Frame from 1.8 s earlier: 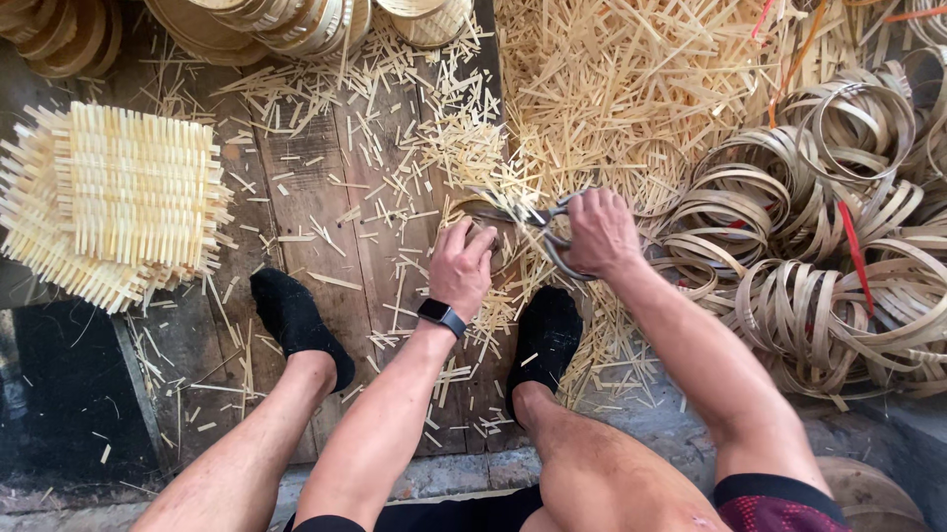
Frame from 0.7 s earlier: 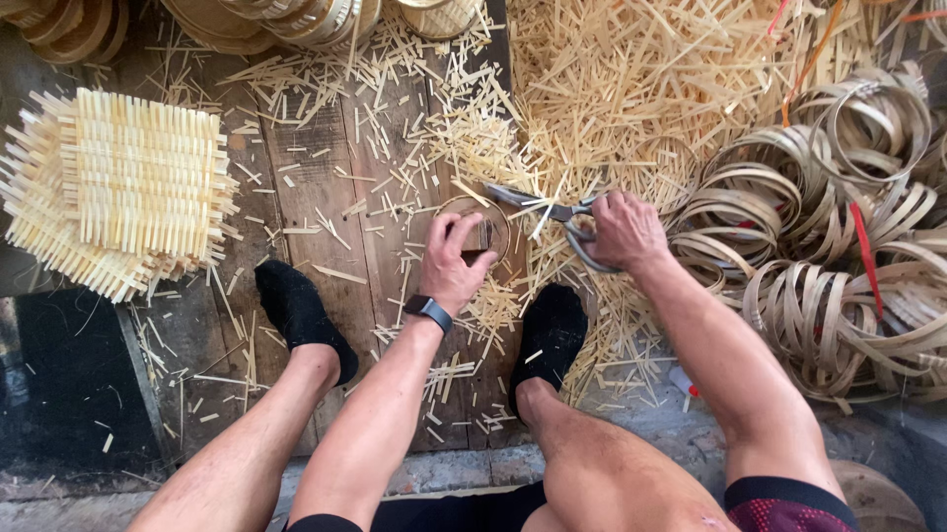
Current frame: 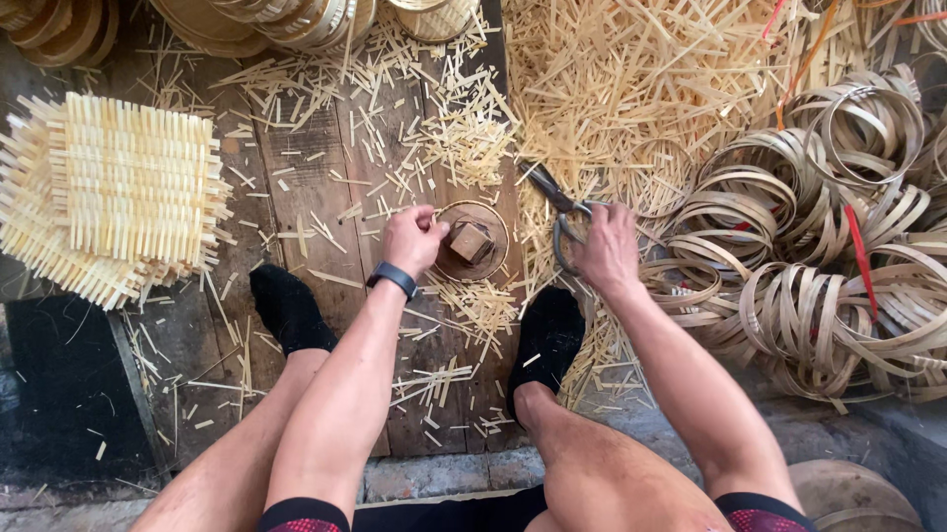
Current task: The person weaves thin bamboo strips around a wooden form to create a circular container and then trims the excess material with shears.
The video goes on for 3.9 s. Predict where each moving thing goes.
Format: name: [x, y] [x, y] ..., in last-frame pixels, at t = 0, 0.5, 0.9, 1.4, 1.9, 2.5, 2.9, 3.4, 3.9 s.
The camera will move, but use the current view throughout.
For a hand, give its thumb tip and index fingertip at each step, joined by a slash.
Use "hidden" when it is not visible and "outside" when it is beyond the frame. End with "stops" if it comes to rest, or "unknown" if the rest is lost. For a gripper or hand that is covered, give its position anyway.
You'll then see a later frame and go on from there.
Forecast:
round wooden form with block handle: [471, 242] [471, 242] [479, 259] [513, 284] [500, 310] [461, 300] [480, 292] [476, 298] [442, 270]
small round woven bamboo tray: [471, 241] [491, 259] [480, 262] [492, 254] [491, 260] [478, 252] [457, 254] outside outside
left hand: [445, 225]/[431, 209] [468, 240]/[462, 231] [453, 267]/[462, 264] [474, 275]/[476, 251] [467, 261]/[470, 252] [458, 242]/[461, 230] [423, 218]/[428, 243] [283, 60]/[332, 103] [408, 229]/[395, 214]
right hand: [577, 238]/[599, 200] [515, 234]/[519, 238] [513, 264]/[516, 268] [524, 261]/[520, 239] [509, 277]/[503, 256] [469, 279]/[504, 253] [527, 265]/[515, 265] [531, 265]/[516, 257] [493, 245]/[491, 231]

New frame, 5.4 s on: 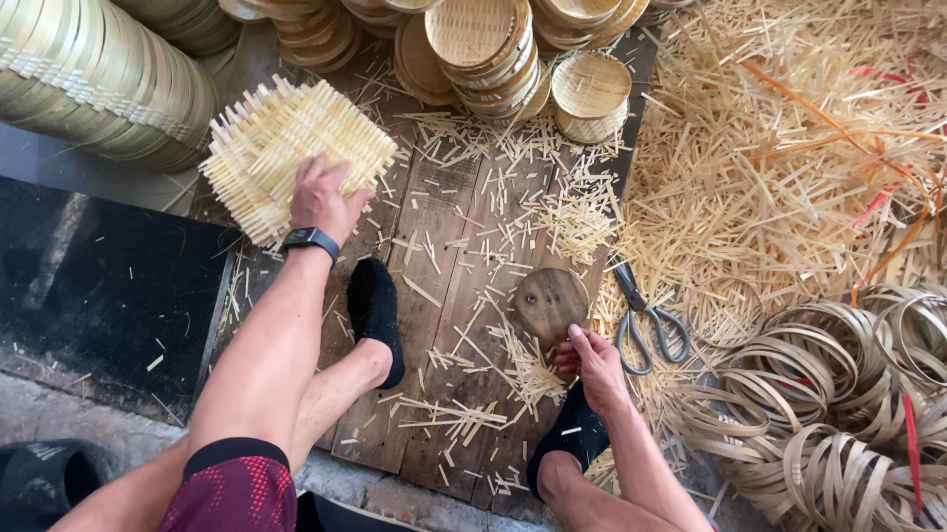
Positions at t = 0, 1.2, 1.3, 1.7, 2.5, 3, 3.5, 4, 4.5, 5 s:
woven bamboo mat: [321, 148] [546, 311] [542, 311] [541, 304] [559, 291] stops
thin bamboo ring: hidden hidden hidden hidden [758, 282] [662, 306] [654, 293] [647, 279] [639, 265] [573, 300]
left hand: [367, 192]/[347, 167] [516, 302]/[485, 273] [515, 302]/[507, 290] [514, 299]/[505, 284] [544, 258]/[540, 246] [603, 275]/[612, 287] [615, 260]/[621, 313] [575, 250]/[594, 306] [573, 227]/[570, 252] [562, 249]/[540, 268]
right hand: [576, 330]/[565, 336] [581, 319]/[585, 315] [579, 317]/[585, 311] [584, 313]/[590, 307] [726, 312]/[726, 305] [685, 345]/[740, 314] [612, 340]/[613, 322] [591, 321]/[597, 311] [677, 255]/[652, 293] [615, 265]/[629, 297]

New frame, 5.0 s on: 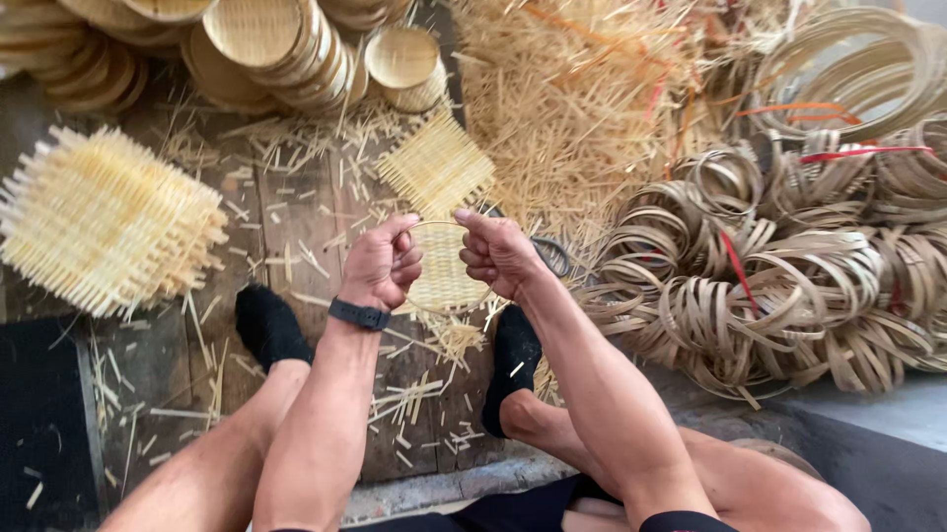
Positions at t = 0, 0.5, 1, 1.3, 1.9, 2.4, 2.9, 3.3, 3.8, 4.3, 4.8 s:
metal shears: [545, 251] [545, 251] [545, 251] [545, 251] [545, 251] [545, 251] [545, 251] [545, 251] [545, 251] [507, 238] [531, 257]
woven bamboo mat: [444, 267] [444, 267] [444, 267] [444, 267] [444, 267] [444, 267] [455, 251] [455, 254] [449, 243] [426, 262] [433, 266]
thin bamboo ring: [440, 257] [433, 250] [435, 263] [434, 259] [446, 256] [451, 247] [456, 248] [458, 250] [452, 242] hidden hidden
left hand: [411, 214]/[397, 239] [397, 243]/[393, 238] [402, 259]/[397, 256] [403, 254]/[397, 249] [409, 254]/[404, 250] [428, 220]/[426, 212] [454, 206]/[452, 212] [458, 207]/[455, 215] [451, 220]/[447, 214] [434, 295]/[432, 270] [434, 277]/[451, 250]
right hand: [462, 210]/[486, 234] [465, 241]/[470, 238] [470, 247]/[475, 245] [469, 246]/[473, 242] [481, 242]/[485, 236] [470, 247]/[471, 272] [452, 280]/[452, 299] [479, 222]/[489, 237] [552, 201]/[564, 201] [526, 268]/[536, 243] [518, 278]/[534, 291]

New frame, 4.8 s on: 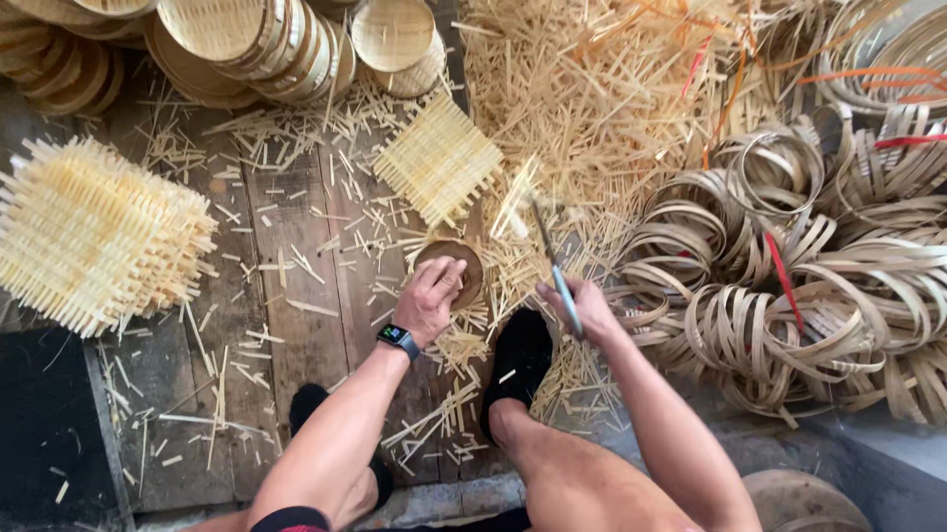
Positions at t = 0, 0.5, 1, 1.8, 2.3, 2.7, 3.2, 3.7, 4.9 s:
metal shears: [555, 266] [523, 276] [532, 270] [529, 270] [534, 268] [533, 265] [522, 262] [525, 268] [568, 246]
round wooden form with block handle: [448, 272] [456, 275] [458, 277] [455, 280] [456, 278] [458, 278] [459, 280] [456, 284] [477, 300]
woven bamboo mat: [448, 272] [453, 270] [456, 272] [454, 274] [455, 272] [457, 274] [459, 274] [456, 280] [476, 297]
left hand: [447, 289]/[464, 262] [457, 296]/[441, 256] [455, 292]/[452, 253] [461, 295]/[454, 261] [470, 295]/[448, 260] [469, 298]/[461, 262] [472, 297]/[472, 266] [461, 300]/[469, 266] [455, 277]/[454, 267]
right hand: [538, 291]/[557, 302] [536, 299]/[559, 280] [553, 277]/[567, 264] [541, 280]/[564, 261] [554, 277]/[573, 261] [550, 274]/[570, 260] [538, 282]/[563, 256] [550, 273]/[564, 260] [503, 282]/[509, 275]

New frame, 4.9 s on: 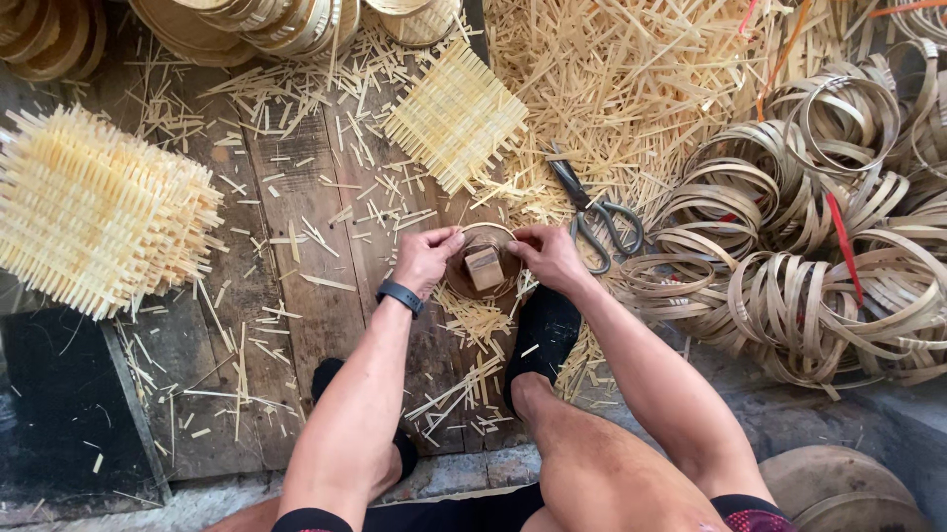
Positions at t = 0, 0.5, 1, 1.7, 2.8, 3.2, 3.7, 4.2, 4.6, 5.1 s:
round wooden form with block handle: [482, 265] [468, 254] [465, 257] [482, 272] [468, 248] [467, 249] hidden hidden hidden hidden
woven bamboo mat: [482, 260] [468, 257] [466, 256] [438, 272] outside stops
woven bamboo mat: [456, 117] [456, 117] [456, 117] [456, 117] [456, 117] [462, 113] [443, 230] [443, 244] [452, 234] [447, 237]
left hand: [460, 240]/[458, 229] [425, 227]/[432, 228] [438, 269]/[437, 264] [425, 228]/[428, 248] [441, 202]/[426, 205] [413, 117]/[396, 111] [400, 190]/[392, 176] [416, 253]/[408, 241] [413, 242]/[402, 221] [373, 212]/[359, 201]
right hand: [509, 244]/[516, 237] [504, 258]/[505, 262] [500, 258]/[508, 269] [498, 266]/[495, 261] [489, 253]/[486, 251] [486, 257]/[484, 249] [511, 222]/[496, 227] [483, 250]/[490, 242] [521, 227]/[536, 214] [869, 181]/[880, 176]

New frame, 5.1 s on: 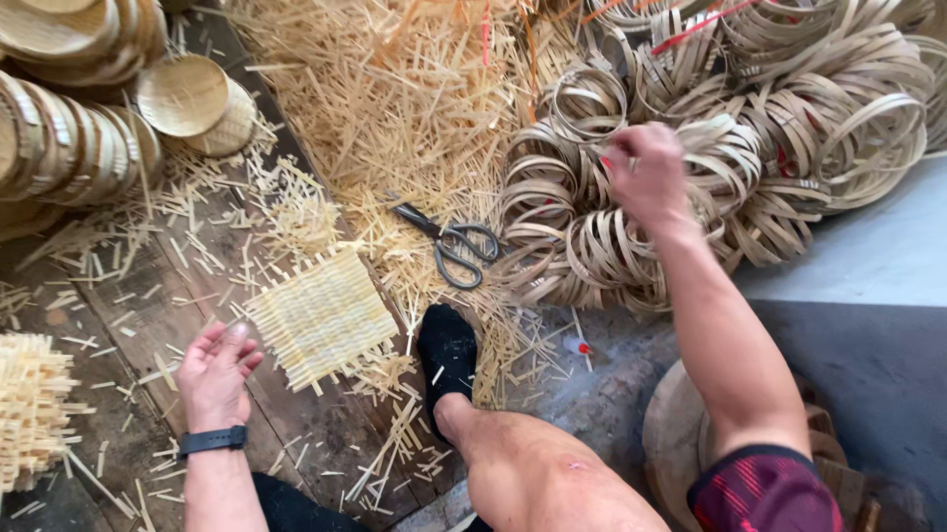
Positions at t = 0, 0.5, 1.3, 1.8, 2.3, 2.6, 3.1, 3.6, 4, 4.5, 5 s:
thin bamboo ring: hidden hidden [360, 246] [359, 279] [390, 227] hidden hidden hidden hidden hidden hidden
thin bamboo ring: hidden hidden [465, 203] [403, 249] [496, 205] [522, 196] [400, 268] [409, 357] [413, 372] [344, 342] [376, 354]
left hand: [239, 331]/[223, 326] [222, 323]/[208, 317] [319, 273]/[336, 264] [360, 298]/[371, 302] [380, 252]/[396, 263] [383, 107]/[397, 118] [341, 253]/[373, 250] [349, 245]/[369, 309] [308, 280]/[350, 338] [266, 296]/[292, 306] [322, 318]/[308, 347]
right hand: [609, 150]/[614, 144] [542, 178]/[538, 182] [474, 232]/[473, 227] [430, 283]/[429, 275] [513, 255]/[504, 250] [534, 250]/[527, 244] [441, 261]/[450, 217] [392, 318]/[362, 318] [372, 325]/[367, 323] [401, 279]/[381, 302] [371, 292]/[411, 312]

